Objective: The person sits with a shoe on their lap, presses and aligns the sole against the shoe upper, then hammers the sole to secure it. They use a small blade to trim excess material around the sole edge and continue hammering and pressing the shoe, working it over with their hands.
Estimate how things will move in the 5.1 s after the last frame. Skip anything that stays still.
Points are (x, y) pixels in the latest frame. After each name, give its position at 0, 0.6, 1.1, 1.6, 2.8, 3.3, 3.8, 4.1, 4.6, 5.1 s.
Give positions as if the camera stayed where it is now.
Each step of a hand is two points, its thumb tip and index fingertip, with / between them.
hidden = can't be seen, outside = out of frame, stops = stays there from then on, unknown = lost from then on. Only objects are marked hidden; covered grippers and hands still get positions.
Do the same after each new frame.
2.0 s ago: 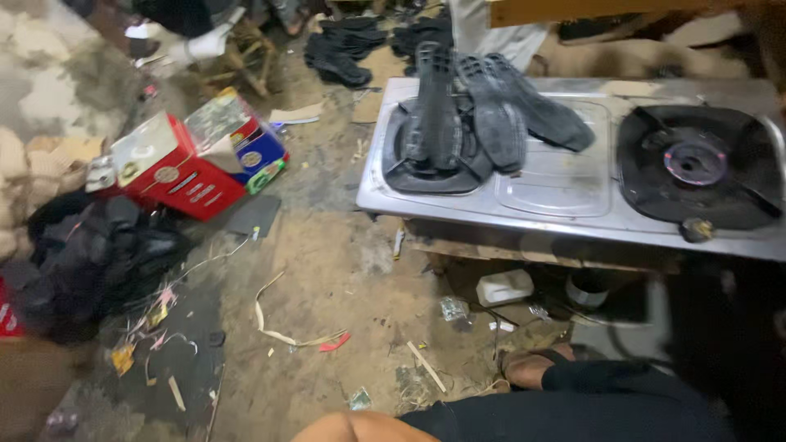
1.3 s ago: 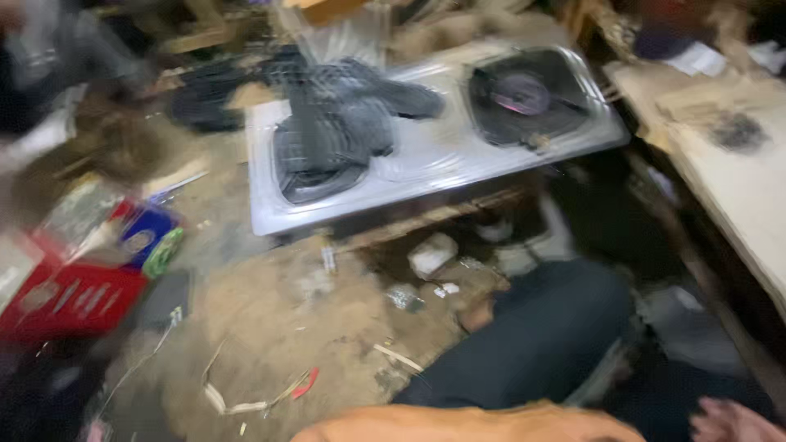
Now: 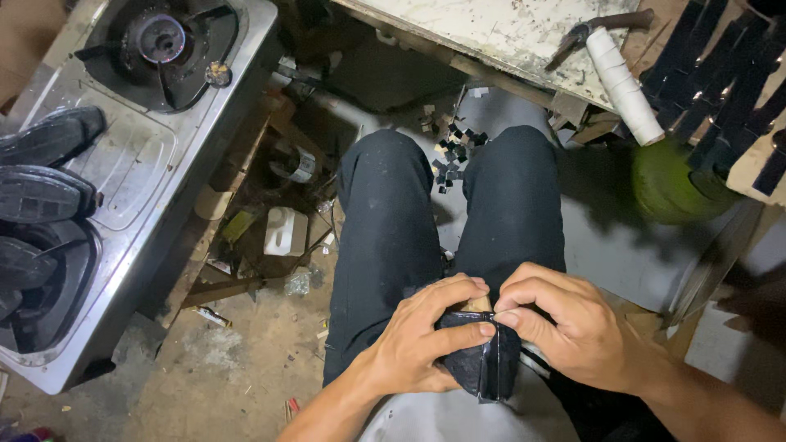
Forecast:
hammer with white wrapped handle: (612, 65) (612, 65) (612, 65) (612, 65) (610, 313) (571, 331) (596, 273) (497, 238) (484, 252) (512, 251)
left hand: (482, 366)/(487, 327) (482, 367)/(488, 328) (480, 364)/(487, 328) (476, 364)/(487, 332) (481, 353)/(475, 310) (481, 360)/(477, 313) (484, 366)/(484, 326) (488, 373)/(497, 339) (490, 371)/(498, 338) (487, 372)/(495, 333)
right hand: (502, 316)/(507, 306) (500, 317)/(506, 306) (492, 318)/(498, 309) (495, 329)/(488, 311) (614, 365)/(620, 320) (613, 391)/(621, 340) (601, 342)/(616, 262) (505, 309)/(505, 238) (501, 309)/(490, 246) (527, 321)/(534, 249)

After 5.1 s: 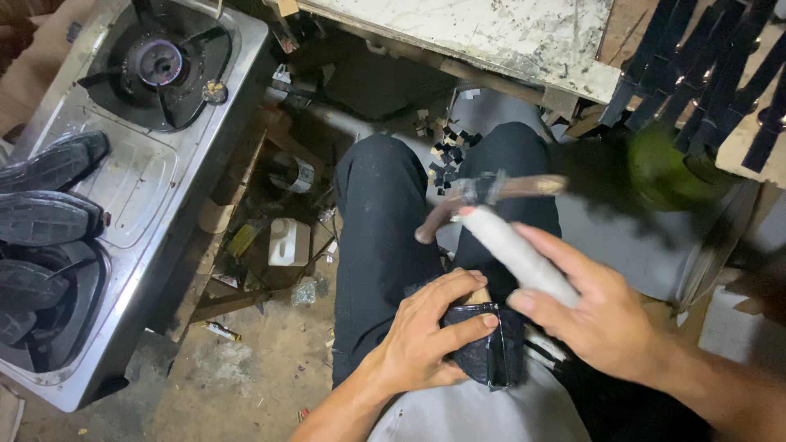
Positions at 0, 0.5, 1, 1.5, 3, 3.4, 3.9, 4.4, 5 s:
black shoe on wooden last: (484, 341) (481, 336) (481, 334) (480, 331) (429, 258) (434, 268) (437, 273) (445, 273) (449, 261)
hammer with white wrapped handle: (501, 236) (642, 332) (596, 321) (689, 356) (585, 47) stops
left hand: (488, 359)/(491, 318) (487, 354)/(485, 312) (487, 353)/(485, 309) (486, 350)/(484, 304) (437, 246)/(420, 188) (456, 254)/(440, 192) (458, 260)/(449, 199) (474, 272)/(464, 208) (480, 266)/(479, 199)
right hand: (524, 306)/(526, 235) (624, 391)/(633, 329) (620, 390)/(628, 334) (621, 376)/(641, 330) (507, 168)/(505, 138) (464, 237)/(456, 218) (468, 247)/(459, 231) (476, 254)/(477, 240) (486, 251)/(493, 236)

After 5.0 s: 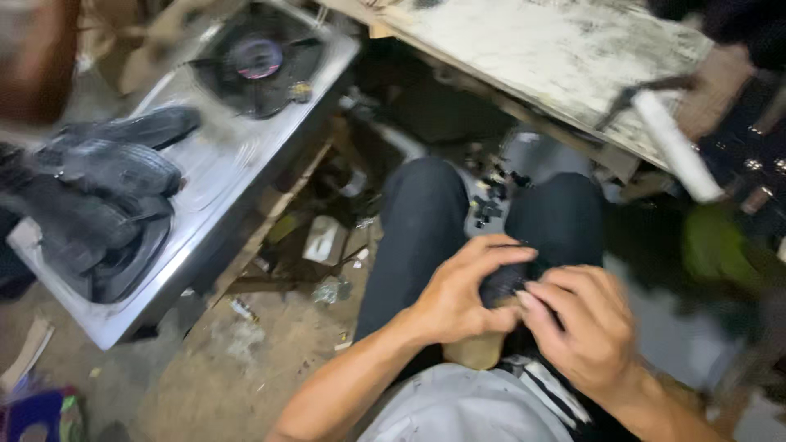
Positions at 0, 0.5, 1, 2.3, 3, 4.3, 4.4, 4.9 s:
black shoe on wooden last: (491, 304) (493, 228) (484, 291) hidden (453, 224) (487, 279) (492, 275) (509, 256)
left hand: (521, 317)/(534, 252) (553, 272)/(606, 278) (461, 314)/(455, 278) (418, 197)/(414, 201) (394, 204)/(395, 211) (374, 259)/(374, 262) (377, 258)/(378, 262) (417, 258)/(418, 264)
right hand: (530, 303)/(540, 291) (598, 281)/(610, 253) (547, 352)/(562, 332) unknown

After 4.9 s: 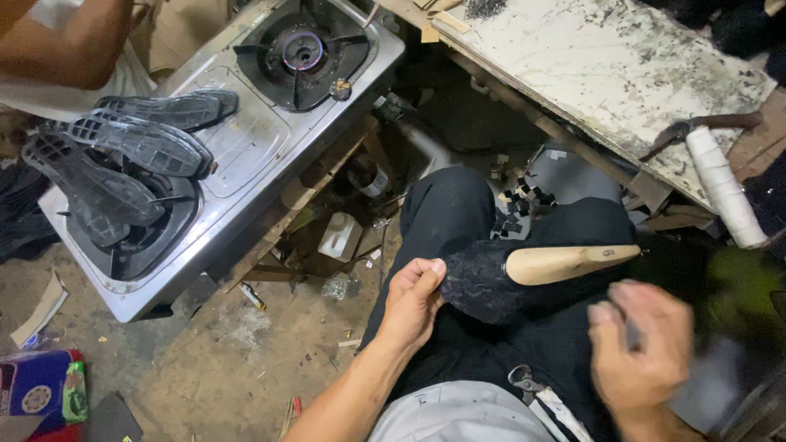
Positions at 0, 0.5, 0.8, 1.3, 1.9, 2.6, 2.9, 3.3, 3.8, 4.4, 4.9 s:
black shoe on wooden last: (531, 275) (538, 278) (499, 333) (490, 315) (510, 330) (566, 380) (574, 372) (546, 360) (549, 368) (518, 362) (512, 337)
pincers with white handles: (542, 399) (542, 399) (542, 399) (542, 399) (593, 403) (614, 401) (634, 390) (582, 348) (576, 364) (535, 355) (533, 419)
left hand: (438, 266)/(439, 273) (473, 297)/(470, 294) (505, 294)/(512, 255) (485, 269)/(490, 244) (511, 287)/(513, 258) (560, 378)/(580, 342) (571, 375)/(590, 341) (551, 343)/(573, 296) (545, 349)/(578, 312) (526, 309)/(526, 296) (508, 284)/(513, 266)
right hand: (588, 306)/(610, 288) (522, 316)/(530, 288) (498, 309)/(504, 281) (520, 355)/(538, 318) (571, 416)/(568, 391) (624, 423)/(630, 431) (632, 405)/(649, 431) (579, 363)/(581, 350) (578, 386)/(589, 404) (547, 384)/(561, 392) (559, 359)/(566, 338)

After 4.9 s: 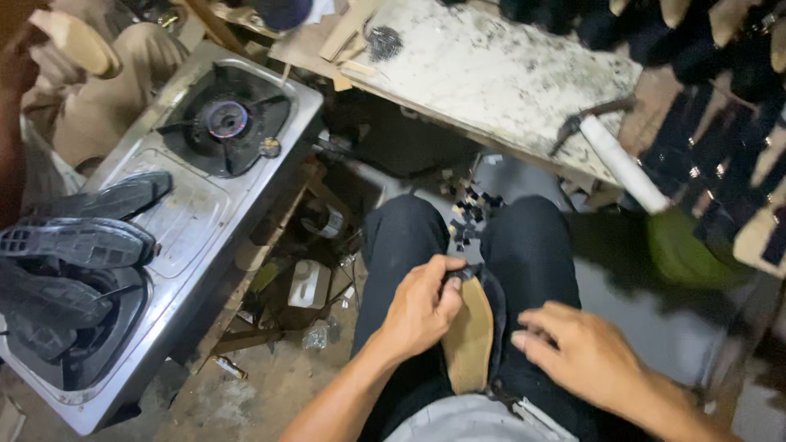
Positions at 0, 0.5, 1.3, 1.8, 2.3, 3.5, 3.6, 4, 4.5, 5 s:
black shoe on wooden last: (470, 331) (460, 278) (450, 263) (451, 304) (470, 328) (476, 336) (475, 333) (470, 326) stops
hammer with white wrapped handle: (610, 149) (610, 149) (610, 149) (610, 149) (610, 149) (610, 149) (610, 149) (596, 147) (555, 369) (526, 329)
left hand: (455, 284)/(457, 266) (442, 269)/(446, 248) (432, 261)/(439, 239) (435, 269)/(440, 245) (459, 286)/(464, 260) (460, 289)/(459, 283) (458, 285)/(456, 280) (457, 279)/(454, 273) (461, 278)/(461, 271) (457, 275)/(453, 266)
right hand: (520, 340)/(523, 320) (424, 62)/(426, 52) (413, 24)/(420, 24) (474, 223)/(471, 217) (487, 297)/(485, 278) (472, 283)/(476, 268) (510, 232)/(519, 220) (605, 169)/(613, 148) (536, 366)/(542, 326) (527, 360)/(526, 338)

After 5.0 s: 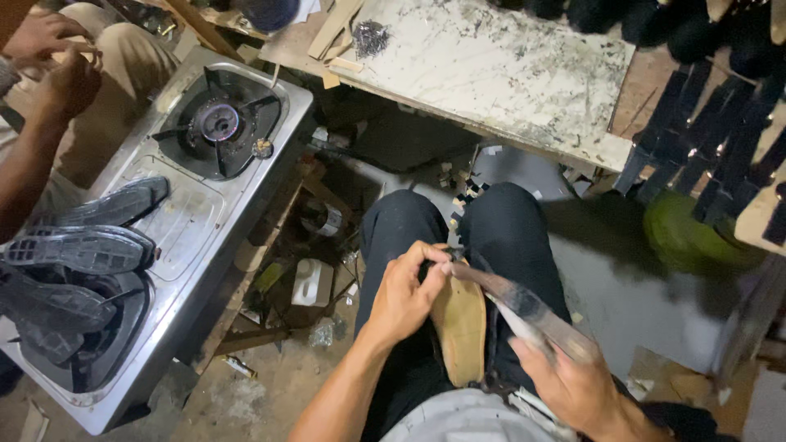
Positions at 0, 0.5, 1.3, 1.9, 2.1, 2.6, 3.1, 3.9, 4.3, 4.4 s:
black shoe on wooden last: (462, 322) (459, 316) (455, 317) (460, 319) (458, 316) (428, 270) (422, 261) (456, 342) (469, 351) (469, 353)
hammer with white wrapped handle: (526, 322) (568, 353) (548, 314) (568, 186) (573, 130) (585, 147) stops
left hand: (449, 269)/(446, 260) (450, 277)/(440, 250) (444, 287)/(437, 247) (448, 292)/(439, 250) (442, 288)/(427, 248) (359, 222)/(350, 184) (385, 248)/(392, 229) (430, 329)/(435, 288) (435, 324)/(440, 306) (434, 323)/(433, 313)
right hand: (525, 354)/(525, 331) (535, 346)/(533, 331) (542, 344)/(538, 310) (562, 213)/(577, 171) (580, 161)/(586, 131) (477, 300)/(474, 277) (463, 327)/(487, 272) (502, 316)/(495, 292) (517, 329)/(519, 320) (520, 328)/(523, 319)

